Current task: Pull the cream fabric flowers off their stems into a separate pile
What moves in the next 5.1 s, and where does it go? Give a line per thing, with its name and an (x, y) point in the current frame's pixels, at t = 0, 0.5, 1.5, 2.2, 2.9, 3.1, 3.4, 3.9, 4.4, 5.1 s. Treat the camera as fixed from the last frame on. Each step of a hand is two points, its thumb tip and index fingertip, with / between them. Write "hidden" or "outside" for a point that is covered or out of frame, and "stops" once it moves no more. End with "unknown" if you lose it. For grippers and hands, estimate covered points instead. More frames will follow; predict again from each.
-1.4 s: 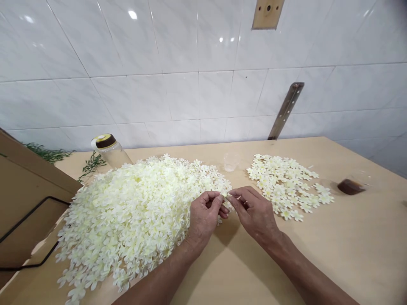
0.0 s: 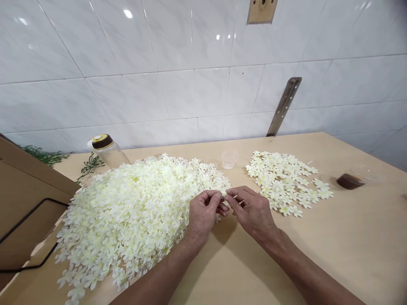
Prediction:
small cream fabric flower: (224, 197) (227, 199) (226, 198) (215, 202) (227, 198) (227, 198) stops

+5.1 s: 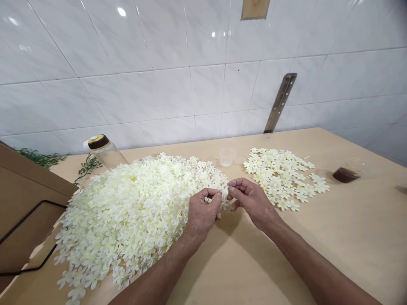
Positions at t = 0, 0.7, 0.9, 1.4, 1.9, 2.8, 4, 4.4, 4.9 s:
small cream fabric flower: (225, 191) (223, 192) (226, 190) (232, 183) (227, 197) (228, 190) (216, 189) (220, 189) (220, 194)
left hand: (221, 195)/(222, 198) (220, 194)/(221, 198) (220, 192)/(221, 196) (224, 216)/(230, 221) (223, 195)/(226, 195) (204, 176)/(206, 182) (207, 182)/(209, 172) (214, 185)/(216, 179) (220, 189)/(216, 189)
right hand: (229, 186)/(229, 188) (226, 192)/(224, 194) (231, 185)/(236, 198) (233, 185)/(231, 184) (228, 184)/(223, 203) (231, 187)/(237, 201) (223, 189)/(218, 190) (224, 191)/(221, 192) (226, 197)/(218, 192)

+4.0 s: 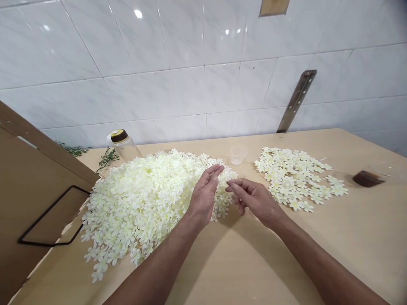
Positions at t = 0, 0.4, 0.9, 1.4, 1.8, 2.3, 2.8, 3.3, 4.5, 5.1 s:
small cream fabric flower: (227, 184) (232, 183) (231, 188) (230, 184) (231, 185) (234, 187) (233, 192) (231, 188) (236, 191) (229, 188)
left hand: (219, 177)/(221, 167) (227, 179)/(228, 174) (232, 184)/(227, 184) (231, 188)/(229, 186) (231, 185)/(227, 182) (233, 186)/(228, 187) (235, 186)/(233, 192) (229, 182)/(229, 186) (236, 188)/(234, 192) (230, 184)/(228, 190)
right hand: (234, 184)/(228, 185) (235, 186)/(232, 187) (238, 192)/(230, 186) (233, 188)/(229, 190) (234, 190)/(232, 181) (234, 188)/(232, 193) (235, 190)/(238, 201) (234, 190)/(238, 201) (235, 194)/(236, 201) (232, 190)/(230, 194)

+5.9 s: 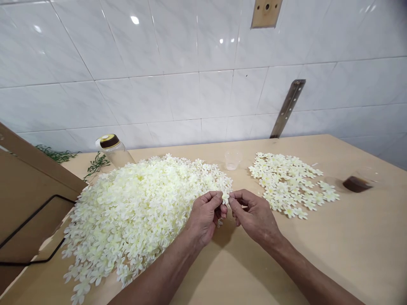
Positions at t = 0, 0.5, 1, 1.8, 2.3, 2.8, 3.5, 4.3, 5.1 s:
left hand: (227, 193)/(223, 199) (233, 196)/(229, 196) (229, 197)/(230, 199) (219, 195)/(219, 190) (225, 191)/(224, 199) (225, 194)/(223, 200) (219, 189)/(216, 196) (227, 192)/(224, 206) (213, 182)/(209, 192)
right hand: (229, 199)/(227, 202) (234, 199)/(232, 202) (233, 200)/(231, 203) (236, 194)/(236, 196) (232, 197)/(230, 199) (228, 200)/(225, 203) (232, 196)/(236, 206) (232, 194)/(237, 208) (231, 197)/(237, 210)

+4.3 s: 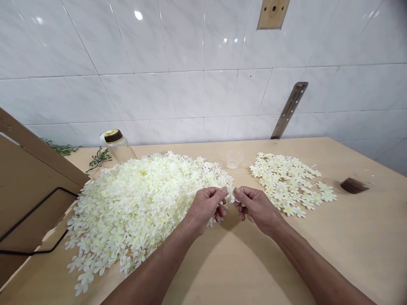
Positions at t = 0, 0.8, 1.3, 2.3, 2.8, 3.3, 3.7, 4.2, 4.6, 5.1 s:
small cream fabric flower: (230, 196) (229, 194) (228, 191) (225, 183) (229, 187) (229, 192) (228, 198) (229, 196) (229, 197) (231, 194)
left hand: (229, 189)/(226, 202) (217, 179)/(212, 188) (229, 191)/(225, 196) (210, 183)/(210, 176) (226, 197)/(228, 177) (221, 187)/(224, 185) (229, 189)/(229, 197) (228, 191)/(226, 195) (228, 188)/(227, 199) (218, 181)/(214, 190)
right hand: (235, 191)/(239, 205) (233, 194)/(238, 207) (232, 191)/(224, 192) (230, 187)/(228, 184) (230, 187)/(227, 199) (233, 191)/(233, 201) (232, 193)/(233, 209) (230, 196)/(230, 203) (230, 197)/(235, 209) (236, 191)/(234, 203)

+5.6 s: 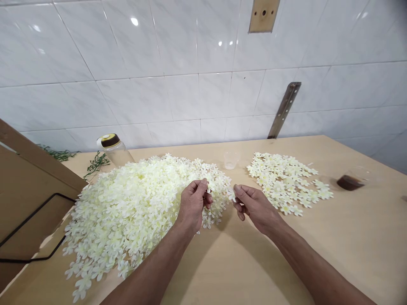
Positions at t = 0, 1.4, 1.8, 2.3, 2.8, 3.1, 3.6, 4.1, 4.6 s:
small cream fabric flower: (231, 195) (225, 197) (228, 195) (227, 194) (222, 193) (225, 195) (227, 195) (226, 196) (232, 187)
left hand: (210, 179)/(207, 189) (225, 190)/(224, 198) (211, 181)/(208, 188) (210, 179)/(207, 187) (219, 186)/(218, 193) (223, 190)/(221, 196) (226, 191)/(223, 199) (224, 192)/(222, 198) (220, 187)/(217, 194)
right hand: (235, 187)/(238, 204) (226, 196)/(233, 206) (232, 189)/(236, 204) (231, 190)/(235, 203) (227, 194)/(221, 195) (227, 194)/(228, 204) (228, 193)/(233, 207) (227, 195)/(230, 206) (239, 185)/(234, 186)

